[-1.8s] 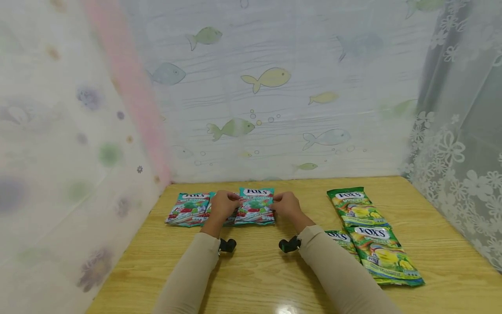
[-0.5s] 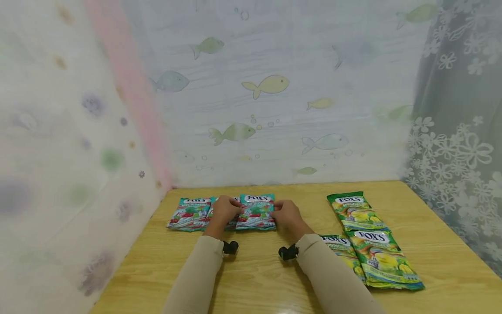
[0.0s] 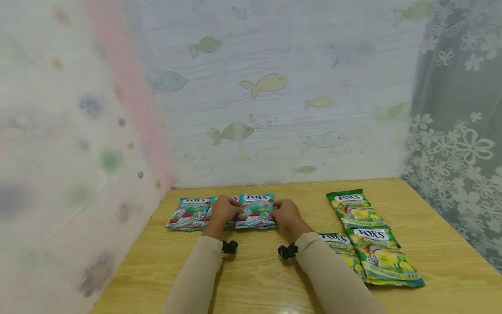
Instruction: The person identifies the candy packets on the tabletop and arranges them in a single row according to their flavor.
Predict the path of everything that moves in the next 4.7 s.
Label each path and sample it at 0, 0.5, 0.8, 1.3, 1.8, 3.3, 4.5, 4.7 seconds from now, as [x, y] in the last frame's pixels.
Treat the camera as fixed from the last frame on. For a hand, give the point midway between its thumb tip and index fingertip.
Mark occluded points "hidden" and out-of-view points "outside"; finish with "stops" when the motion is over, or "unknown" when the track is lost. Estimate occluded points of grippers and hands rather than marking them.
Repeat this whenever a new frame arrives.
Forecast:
left hand: [240, 208] [241, 208] [241, 208] [255, 201] [278, 194] [332, 207] [340, 208] [339, 206]
right hand: [269, 207] [270, 207] [269, 207] [276, 198] [302, 191] [365, 201] [361, 198] [360, 195]

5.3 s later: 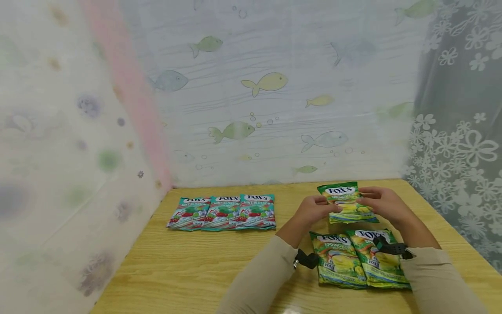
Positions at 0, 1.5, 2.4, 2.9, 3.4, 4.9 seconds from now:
green and yellow Fox's candy packet: [346, 203] [315, 201] [303, 202] [297, 207] [293, 211] [291, 212]
left hand: [331, 201] [298, 200] [286, 203] [280, 209] [278, 211] [277, 217]
right hand: [354, 193] [325, 200] [316, 206] [309, 210] [306, 214] [302, 219]

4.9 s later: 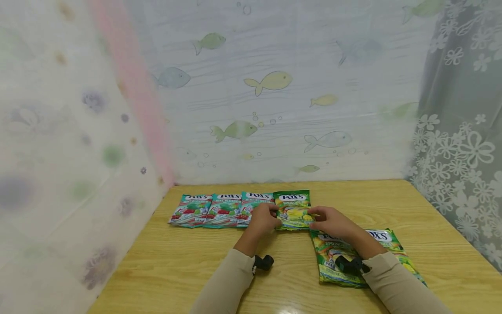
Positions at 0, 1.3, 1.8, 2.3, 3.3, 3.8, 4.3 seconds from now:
left hand: [279, 215] [282, 214] [293, 218] [304, 226] [316, 248] [317, 251] [319, 257]
right hand: [305, 218] [307, 218] [314, 220] [323, 218] [346, 233] [352, 238] [349, 241]

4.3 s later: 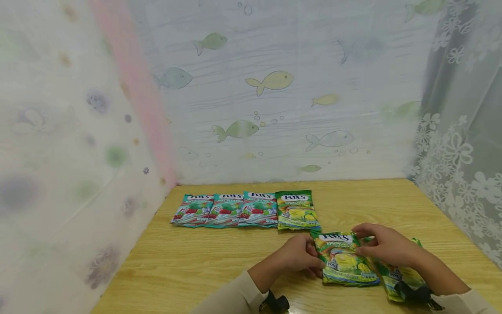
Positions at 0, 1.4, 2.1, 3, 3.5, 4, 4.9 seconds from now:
green and yellow Fox's candy packet: [344, 257] [343, 242] [341, 215] [339, 194] [336, 201] [335, 208] [335, 213]
left hand: [321, 257] [318, 235] [316, 210] [318, 195] [318, 202] [318, 209] [319, 212]
right hand: [351, 240] [349, 232] [348, 205] [352, 192] [350, 198] [346, 205] [344, 211]

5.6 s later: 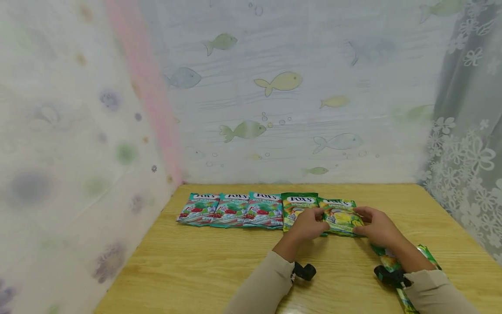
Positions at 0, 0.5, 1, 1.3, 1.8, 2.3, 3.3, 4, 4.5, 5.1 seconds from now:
green and yellow Fox's candy packet: [404, 278] [404, 278] [404, 278] [404, 278] [404, 278] [404, 278] [413, 274] [400, 253] [397, 244] [399, 232]
left hand: [325, 216] [326, 217] [325, 216] [330, 212] [352, 227] [379, 260] [383, 270] [376, 254] [374, 247] [376, 234]
right hand: [350, 219] [349, 220] [350, 218] [357, 215] [391, 226] [426, 245] unknown

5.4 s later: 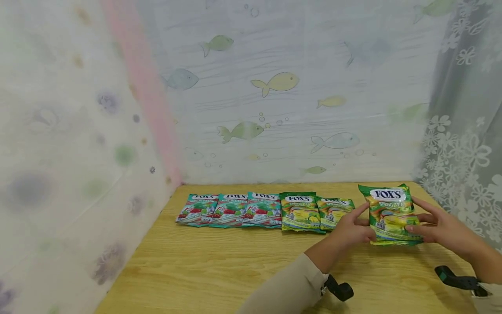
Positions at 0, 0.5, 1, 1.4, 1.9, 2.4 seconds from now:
green and yellow Fox's candy packet: [391, 215] [383, 207] [379, 210] [378, 215] stops
right hand: [405, 210] [397, 202] [392, 206] [392, 211] stops

